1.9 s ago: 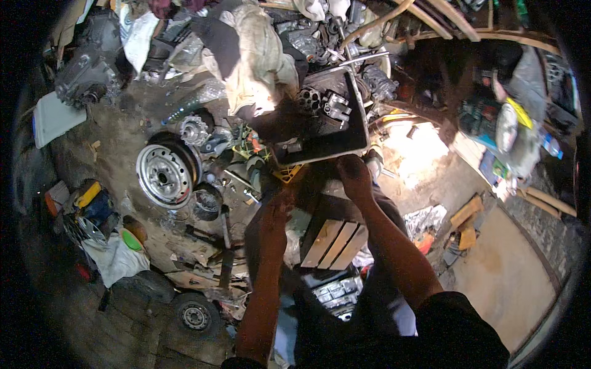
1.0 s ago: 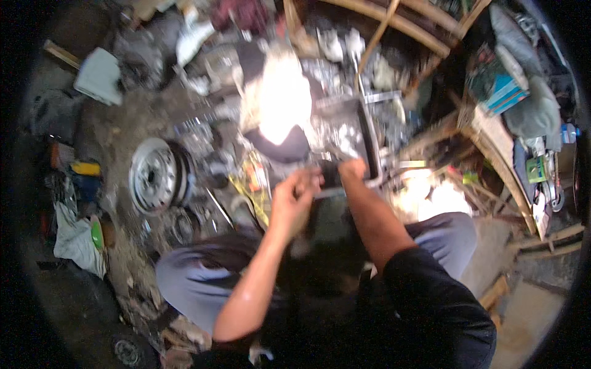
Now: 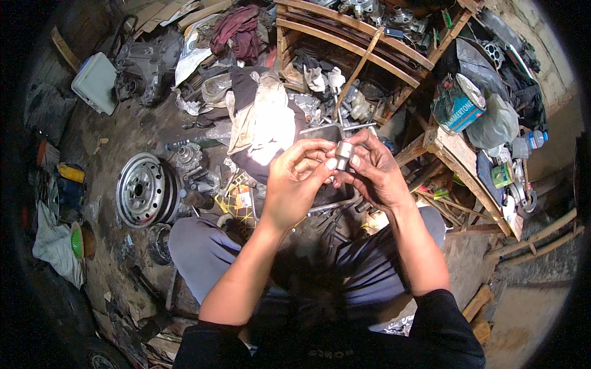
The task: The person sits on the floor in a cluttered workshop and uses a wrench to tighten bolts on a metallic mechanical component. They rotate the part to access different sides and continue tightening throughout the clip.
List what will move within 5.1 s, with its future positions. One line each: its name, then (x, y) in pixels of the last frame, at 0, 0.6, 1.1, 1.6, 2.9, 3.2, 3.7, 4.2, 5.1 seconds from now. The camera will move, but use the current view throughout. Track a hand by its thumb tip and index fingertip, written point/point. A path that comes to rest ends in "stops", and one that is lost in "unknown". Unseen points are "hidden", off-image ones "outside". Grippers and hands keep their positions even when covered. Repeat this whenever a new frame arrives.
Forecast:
short chrome socket: (344, 155) (348, 152) (347, 154) (343, 155) (329, 173) (320, 215) (316, 170) hidden hidden
left hand: (333, 164)/(332, 148) (341, 165)/(342, 145) (341, 162)/(342, 145) (330, 153)/(341, 150) (316, 176)/(312, 167) (216, 190)/(219, 185) (178, 147)/(189, 146) (231, 166)/(232, 169) (233, 173)/(232, 178)
right hand: (357, 157)/(348, 144) (362, 150)/(352, 146) (361, 151)/(352, 148) (356, 156)/(349, 150) (328, 188)/(335, 162) (325, 232)/(324, 204) (324, 177)/(308, 160) (328, 193)/(328, 185) (290, 124)/(292, 133)

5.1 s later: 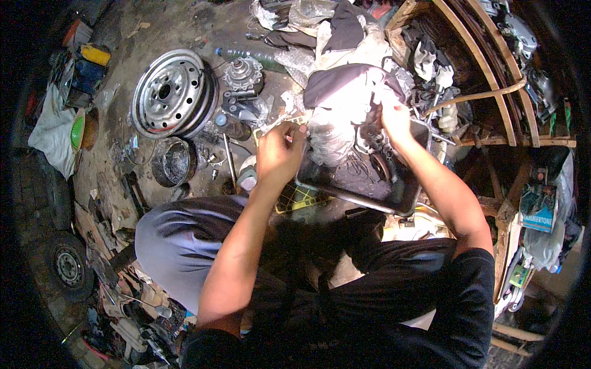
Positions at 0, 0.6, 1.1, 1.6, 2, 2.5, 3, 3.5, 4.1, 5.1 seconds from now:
silver compressor body: (332, 137) (318, 145) (324, 146) (327, 140) (378, 148) (436, 203) (456, 207) (472, 208) (477, 240) (510, 271)
cream and dark grey cloth: (356, 78) (375, 37) stops
left hand: (303, 128)/(297, 130) (290, 126)/(284, 130) (291, 124)/(287, 128) (288, 119)/(286, 123) (308, 81)/(324, 92) (385, 146)/(400, 137) (395, 149)/(409, 142) (410, 152)/(403, 128) (371, 145)/(388, 86) (432, 249)/(383, 87)
right hand: (383, 97)/(379, 107) (316, 149)/(306, 119) (324, 140)/(321, 117) (352, 127)/(351, 117) (426, 120)/(431, 102) (453, 182)/(456, 164) (470, 146)/(453, 124) (472, 112)/(449, 87) (499, 124)/(483, 95) (519, 141)/(505, 118)

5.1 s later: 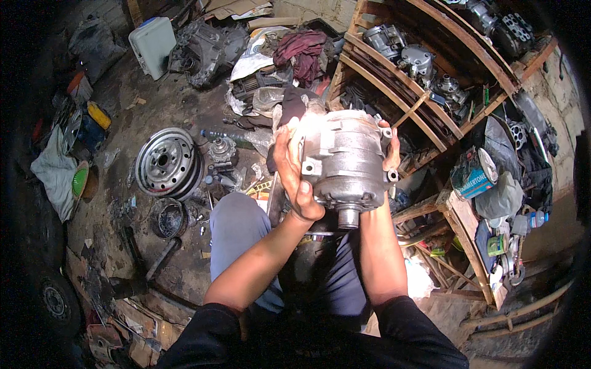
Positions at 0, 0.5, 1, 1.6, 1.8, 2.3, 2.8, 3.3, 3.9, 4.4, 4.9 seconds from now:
silver compressor body: (345, 164) (345, 171) (339, 164) (334, 163) (334, 161) (337, 158) (317, 144) (335, 152) (337, 150) (353, 126) (373, 119)
left hand: (311, 182)/(278, 128) (313, 199)/(287, 136) (301, 165)/(300, 130) (304, 148)/(305, 136) (307, 147)/(308, 139) (307, 142)/(312, 138) (281, 132)/(307, 137) (298, 132)/(327, 150) (307, 128)/(320, 144) (328, 154)/(311, 116) (352, 187)/(355, 158)
right hand: (397, 130)/(379, 122) (393, 134)/(379, 125) (377, 132)/(362, 125) (360, 131)/(350, 129) (362, 132)/(353, 130) (360, 139)/(350, 135) (372, 136)/(357, 135) (377, 130)/(362, 130) (370, 135)/(354, 131) (390, 138)/(369, 119) (411, 140)/(395, 115)

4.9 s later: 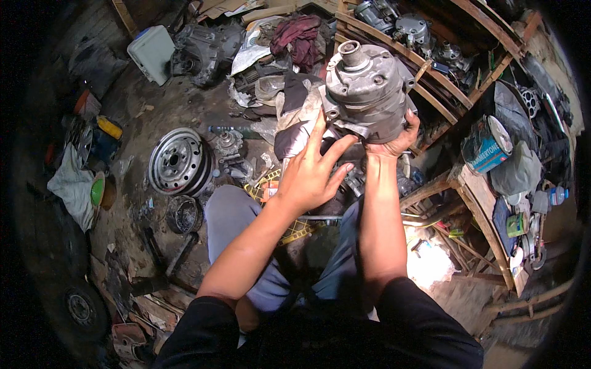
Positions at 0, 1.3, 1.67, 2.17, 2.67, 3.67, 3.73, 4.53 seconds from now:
silver compressor body: (368, 93) (364, 98) (361, 98) (345, 100) (340, 103) (339, 108) stops
left hand: (348, 167)/(347, 135) (336, 134)/(337, 123) (347, 141)/(352, 114) (346, 138)/(345, 107) (341, 138)/(345, 113) (314, 132)/(314, 127) (310, 130)/(313, 126) (308, 133)/(306, 131)
right hand: (410, 111)/(392, 87) (404, 109)/(383, 90) (393, 113)/(370, 94) (379, 114)/(358, 99) (374, 116)/(352, 102) (376, 112)/(351, 99) stops

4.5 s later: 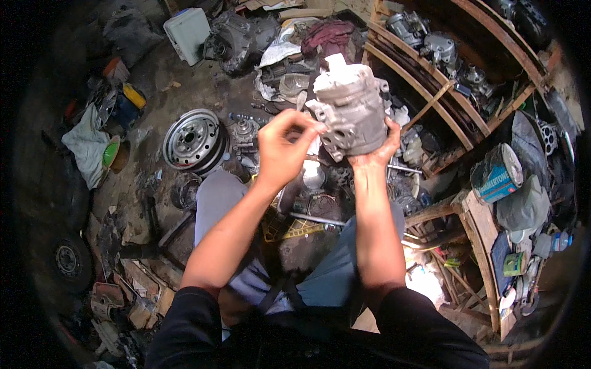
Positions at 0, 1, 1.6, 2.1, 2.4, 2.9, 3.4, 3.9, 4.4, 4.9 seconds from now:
silver compressor body: (351, 110) (267, 133) (235, 124) (185, 129) (159, 159) (174, 180) (146, 217) (195, 253) (222, 257) (199, 246)
left hand: (315, 128)/(314, 126) (260, 153)/(271, 103) (236, 118)/(258, 102) (183, 126)/(207, 106) (155, 142)/(193, 125) (151, 157)/(159, 152) (136, 202)/(140, 194) (200, 250)/(207, 243) (225, 260)/(231, 257) (203, 252)/(208, 251)
right hand: (390, 118)/(368, 103) (385, 121)/(351, 87) (287, 137)/(314, 80) (274, 80)/(276, 76) (278, 111)/(252, 103) (201, 150)/(198, 139) (188, 160)/(168, 165) (218, 215)/(219, 224) (237, 232)/(237, 241) (225, 234)/(227, 235)

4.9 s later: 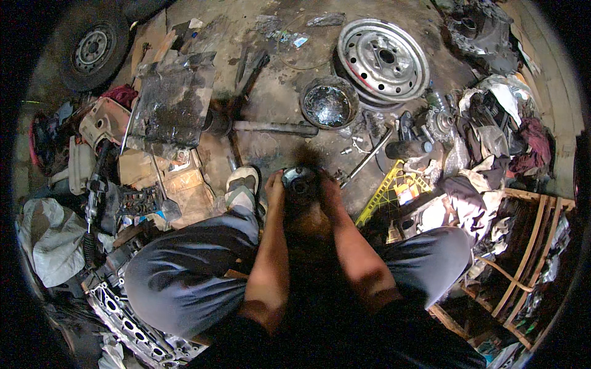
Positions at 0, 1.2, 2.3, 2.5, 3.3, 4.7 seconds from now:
L-shaped steel socket wrench: (366, 158) (370, 152) (358, 261) (354, 289) (402, 328) (371, 283)
small chrome wrench socket: hidden hidden hidden (397, 201) (445, 217) hidden
left hand: (279, 171)/(282, 171) (291, 168)/(289, 172) (343, 164)/(359, 135) (361, 170)/(372, 141) (400, 211)/(399, 179) (286, 162)/(294, 158)
right hand: (318, 174)/(317, 173) (350, 150)/(362, 156) (360, 231)/(360, 225) (388, 213)/(384, 202) (443, 224)/(451, 209) (378, 205)/(364, 198)

